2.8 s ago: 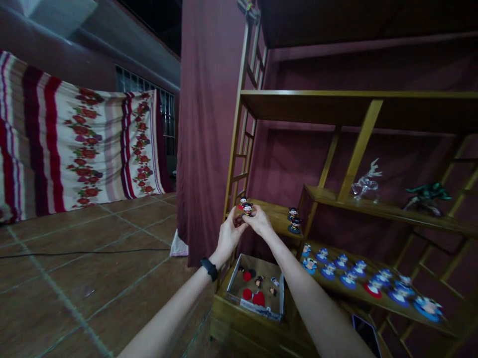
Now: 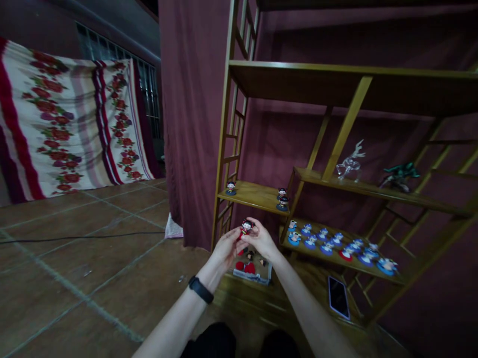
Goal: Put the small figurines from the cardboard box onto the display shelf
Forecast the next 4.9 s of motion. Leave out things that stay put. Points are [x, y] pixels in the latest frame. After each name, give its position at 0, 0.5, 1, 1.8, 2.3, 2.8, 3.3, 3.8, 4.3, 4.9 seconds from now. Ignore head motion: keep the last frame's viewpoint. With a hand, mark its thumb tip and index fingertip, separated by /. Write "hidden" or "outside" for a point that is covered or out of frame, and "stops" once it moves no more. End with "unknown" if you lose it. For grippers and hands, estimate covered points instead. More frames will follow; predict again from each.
black-haired figurine with hair buns: [246, 228] [252, 249] [260, 248] [254, 251] [263, 248] [264, 246] [254, 246] [251, 247] [248, 248] [248, 250]
round red base: [242, 237] [245, 252] [233, 257] [239, 259] [243, 260] [243, 260] hidden hidden hidden hidden
left hand: [240, 231]/[244, 229] [251, 254]/[252, 250] [235, 254]/[236, 249] [253, 254]/[251, 255] [245, 246]/[246, 245] [248, 243]/[249, 243] [247, 251]/[247, 249] [247, 248]/[249, 250] [245, 252]/[247, 251] [245, 253]/[248, 256]
right hand: [243, 238]/[247, 219] [248, 254]/[248, 246] [259, 250]/[260, 248] [252, 255]/[252, 250] [258, 252]/[260, 249] [261, 248]/[263, 244] [253, 249]/[253, 244] [251, 250]/[251, 245] stops

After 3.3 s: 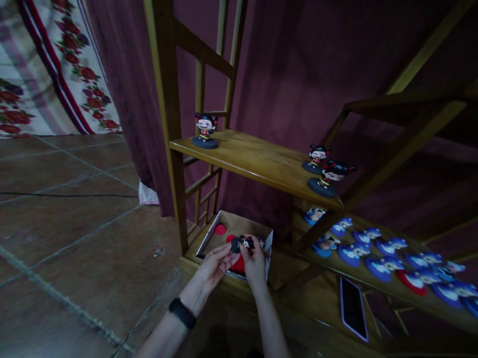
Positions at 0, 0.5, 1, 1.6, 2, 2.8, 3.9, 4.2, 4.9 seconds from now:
black-haired figurine with hair buns: [246, 244] [241, 244] [237, 246] [237, 247] [234, 245] [238, 246] [238, 241] [239, 241] [240, 246]
left hand: [233, 248]/[234, 243] [233, 245]/[237, 246] [230, 248]/[234, 246] [230, 250]/[235, 253] [230, 248]/[230, 249] [235, 252]/[234, 250] [236, 251]/[235, 243] [235, 250]/[236, 243] [237, 253]/[235, 247]
right hand: [243, 246]/[245, 236] [241, 247]/[242, 237] [237, 248]/[239, 237] [238, 251]/[239, 238] [239, 253]/[245, 237] [239, 249]/[235, 252] [238, 253]/[241, 241] [239, 253]/[242, 241] [241, 254]/[239, 244]

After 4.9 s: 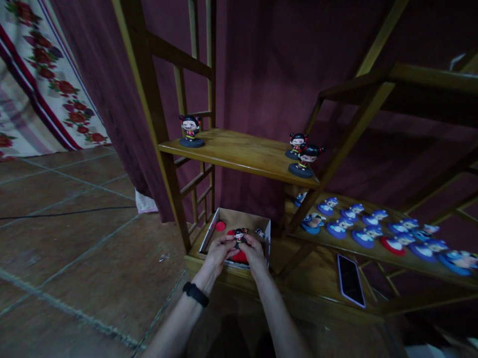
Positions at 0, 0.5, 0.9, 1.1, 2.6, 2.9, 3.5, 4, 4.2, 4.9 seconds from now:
black-haired figurine with hair buns: [239, 237] [237, 237] [236, 253] [238, 272] [257, 299] [247, 285] [224, 260] [232, 264] [235, 266] [227, 275]
round dark grey base: [238, 246] [237, 245] [240, 261] [243, 281] [256, 330] [246, 320] [223, 290] [232, 295] [236, 294] [237, 305]
left hand: [236, 243]/[234, 238] [236, 244]/[233, 239] [237, 266]/[235, 253] [238, 287]/[236, 273] outside/[239, 287] [234, 343]/[231, 271] [213, 314]/[215, 257] [222, 312]/[225, 268] [224, 312]/[225, 265] [216, 336]/[225, 280]
right hand: [241, 244]/[238, 235] [240, 245]/[239, 234] [238, 267]/[239, 248] [241, 296]/[243, 266] outside/[261, 294] outside/[253, 270] outside/[238, 258] [230, 339]/[250, 267] [232, 339]/[250, 266] outside/[249, 276]

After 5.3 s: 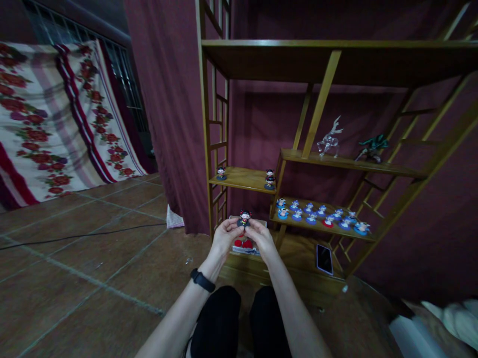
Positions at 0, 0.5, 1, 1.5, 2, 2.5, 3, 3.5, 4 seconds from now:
black-haired figurine with hair buns: [245, 218] [248, 223] [246, 224] [242, 223] [241, 221] [240, 220] [242, 216] [241, 211] [240, 190]
round dark grey base: [243, 225] [243, 227] [241, 229] [240, 231] [240, 229] [241, 228] [242, 224] [240, 218] [239, 198]
left hand: [244, 228]/[240, 220] [246, 234]/[242, 224] [246, 237]/[246, 225] [244, 237]/[243, 231] [243, 235]/[240, 224] [244, 231]/[245, 223] [244, 227]/[241, 218] [243, 223]/[241, 214] [237, 216]/[233, 205]
right hand: [247, 228]/[246, 219] [248, 233]/[245, 224] [247, 231]/[244, 225] [244, 231]/[243, 225] [246, 228]/[246, 222] [249, 226]/[248, 220] [248, 222]/[247, 218] [241, 217]/[242, 214] [239, 195]/[240, 192]

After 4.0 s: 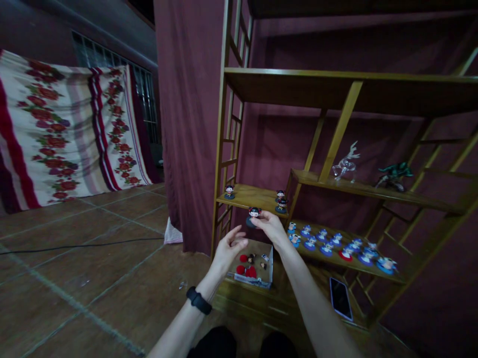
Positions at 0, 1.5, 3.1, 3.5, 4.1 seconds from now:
black-haired figurine with hair buns: [254, 215] hidden [237, 186] stops
round dark grey base: [252, 224] hidden [237, 191] stops

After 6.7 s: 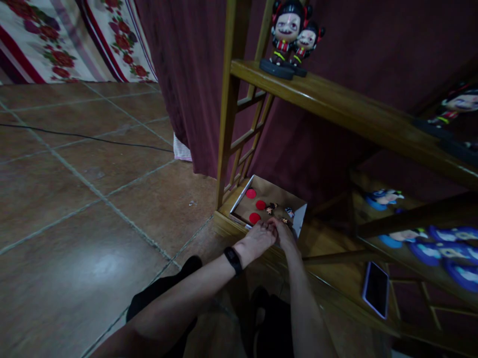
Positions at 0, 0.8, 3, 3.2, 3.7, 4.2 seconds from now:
round red base: hidden [279, 216] [266, 211] stops
left hand: [270, 236]/[274, 232] [256, 215]/[257, 213] [265, 217]/[271, 207] [268, 218]/[272, 206] [267, 219]/[271, 208] [270, 219]/[269, 210]

